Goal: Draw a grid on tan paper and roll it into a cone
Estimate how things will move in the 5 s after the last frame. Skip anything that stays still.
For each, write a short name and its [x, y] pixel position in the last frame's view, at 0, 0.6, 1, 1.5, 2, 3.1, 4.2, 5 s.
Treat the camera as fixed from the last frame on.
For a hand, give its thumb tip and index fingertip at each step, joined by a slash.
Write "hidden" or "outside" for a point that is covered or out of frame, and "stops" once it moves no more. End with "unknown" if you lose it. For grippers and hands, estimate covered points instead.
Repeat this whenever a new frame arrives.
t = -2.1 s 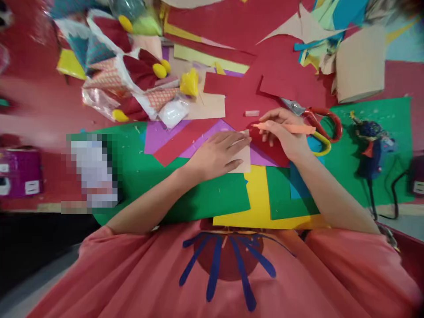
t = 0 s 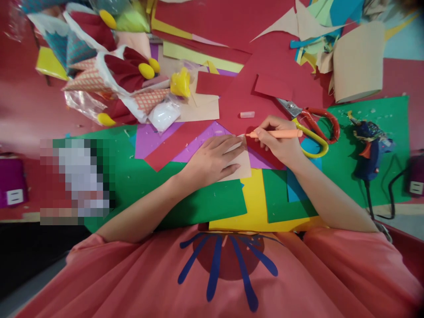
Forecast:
small tan paper sheet: [235, 159] [233, 154] [233, 154] [234, 154] [234, 151] [234, 151] [232, 148] [232, 148]
left hand: [239, 164]/[246, 147] [237, 159]/[246, 139] [236, 158]/[245, 142] [237, 158]/[244, 141] [236, 157]/[242, 138] [236, 157]/[241, 138] [233, 153]/[238, 135] [237, 157]/[238, 133]

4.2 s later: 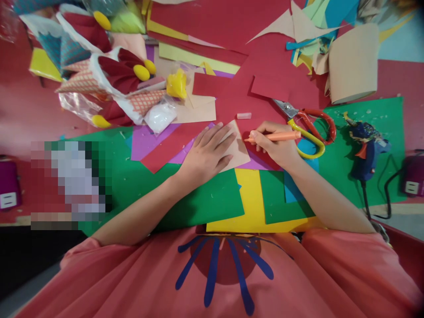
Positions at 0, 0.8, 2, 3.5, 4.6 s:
small tan paper sheet: [229, 149] [229, 149] [228, 147] [228, 147] [234, 159]
left hand: [230, 154]/[235, 136] [234, 158]/[235, 135] [233, 156]/[234, 133] [233, 157]/[235, 133] [238, 170]/[245, 148]
right hand: [249, 132]/[254, 144] [250, 133]/[256, 145] [251, 138]/[264, 150] [253, 143]/[262, 153] [255, 125]/[256, 134]

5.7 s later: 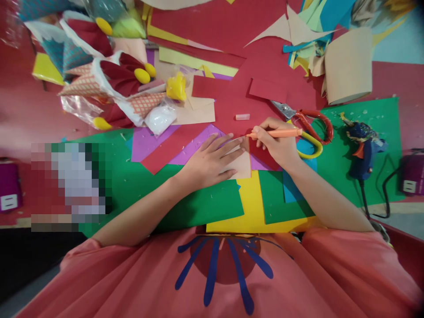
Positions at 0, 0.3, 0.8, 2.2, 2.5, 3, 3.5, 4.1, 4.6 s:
small tan paper sheet: [234, 160] [234, 160] [233, 155] [233, 156] [233, 153] stops
left hand: [235, 170]/[244, 150] [236, 170]/[245, 150] [235, 166]/[242, 146] [236, 166]/[243, 144] [234, 163]/[242, 143] [236, 164]/[241, 142] [234, 163]/[241, 141] stops
right hand: [253, 127]/[258, 140] [253, 128]/[259, 142] [254, 125]/[255, 128] [254, 130]/[257, 141] [259, 122]/[258, 133] [252, 129]/[254, 139] [257, 128]/[259, 141] [252, 129]/[254, 139] [254, 133]/[257, 143]

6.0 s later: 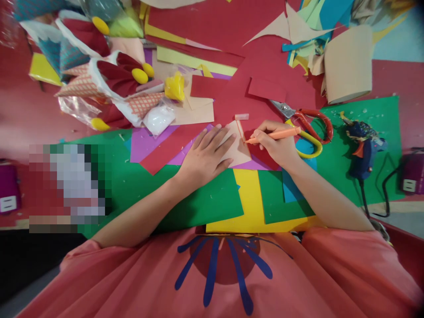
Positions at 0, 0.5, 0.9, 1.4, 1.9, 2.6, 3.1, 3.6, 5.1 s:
orange marker pen: [274, 136] [274, 136] [274, 137] [273, 139] [272, 141] [272, 142] [276, 139] [282, 134] [273, 135]
small tan paper sheet: [230, 148] [230, 148] [230, 149] [230, 149] [230, 149] [230, 149] [230, 149] [238, 161] [238, 162]
left hand: [232, 159]/[236, 137] [232, 159]/[235, 137] [232, 159]/[235, 137] [232, 159]/[235, 137] [232, 159]/[235, 137] [232, 159]/[235, 137] [232, 159]/[235, 137] [238, 174]/[243, 153] [238, 174]/[245, 156]
right hand: [253, 132]/[256, 143] [254, 137]/[259, 146] [253, 133]/[256, 144] [253, 139]/[258, 149] [255, 143]/[259, 152] [256, 145]/[258, 154] [256, 143]/[261, 153] [258, 124]/[257, 132] [250, 132]/[262, 142]

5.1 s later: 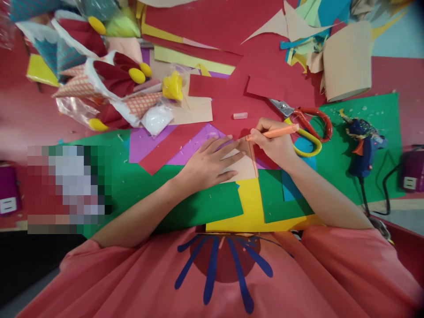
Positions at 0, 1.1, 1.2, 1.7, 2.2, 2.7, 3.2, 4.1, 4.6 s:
small tan paper sheet: [237, 161] [236, 154] [236, 154] [235, 151] [235, 151] [234, 148] [234, 148] [233, 147] [231, 145]
left hand: [237, 173]/[245, 155] [235, 166]/[240, 148] [235, 166]/[240, 148] [233, 163]/[239, 145] [232, 162]/[239, 145] [231, 160]/[239, 142] [231, 160]/[239, 143] [232, 161]/[239, 147] [231, 160]/[238, 141]

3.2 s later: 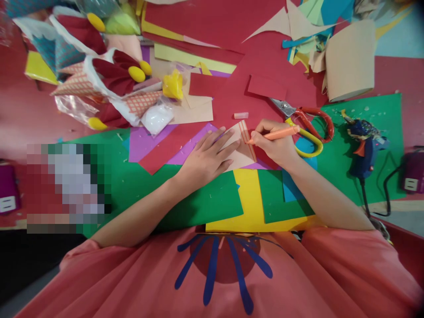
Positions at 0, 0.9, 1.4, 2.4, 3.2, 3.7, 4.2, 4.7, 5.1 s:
orange marker pen: [274, 135] [273, 136] [278, 133] [277, 133] [277, 134] [274, 136] [273, 137] [273, 137] [284, 129]
right hand: [249, 133]/[259, 143] [247, 131]/[260, 142] [251, 126]/[262, 138] [253, 129]/[263, 140] [252, 131]/[261, 142] [249, 134]/[260, 145] [251, 137]/[263, 146] [251, 140]/[263, 148] [259, 119]/[262, 135]

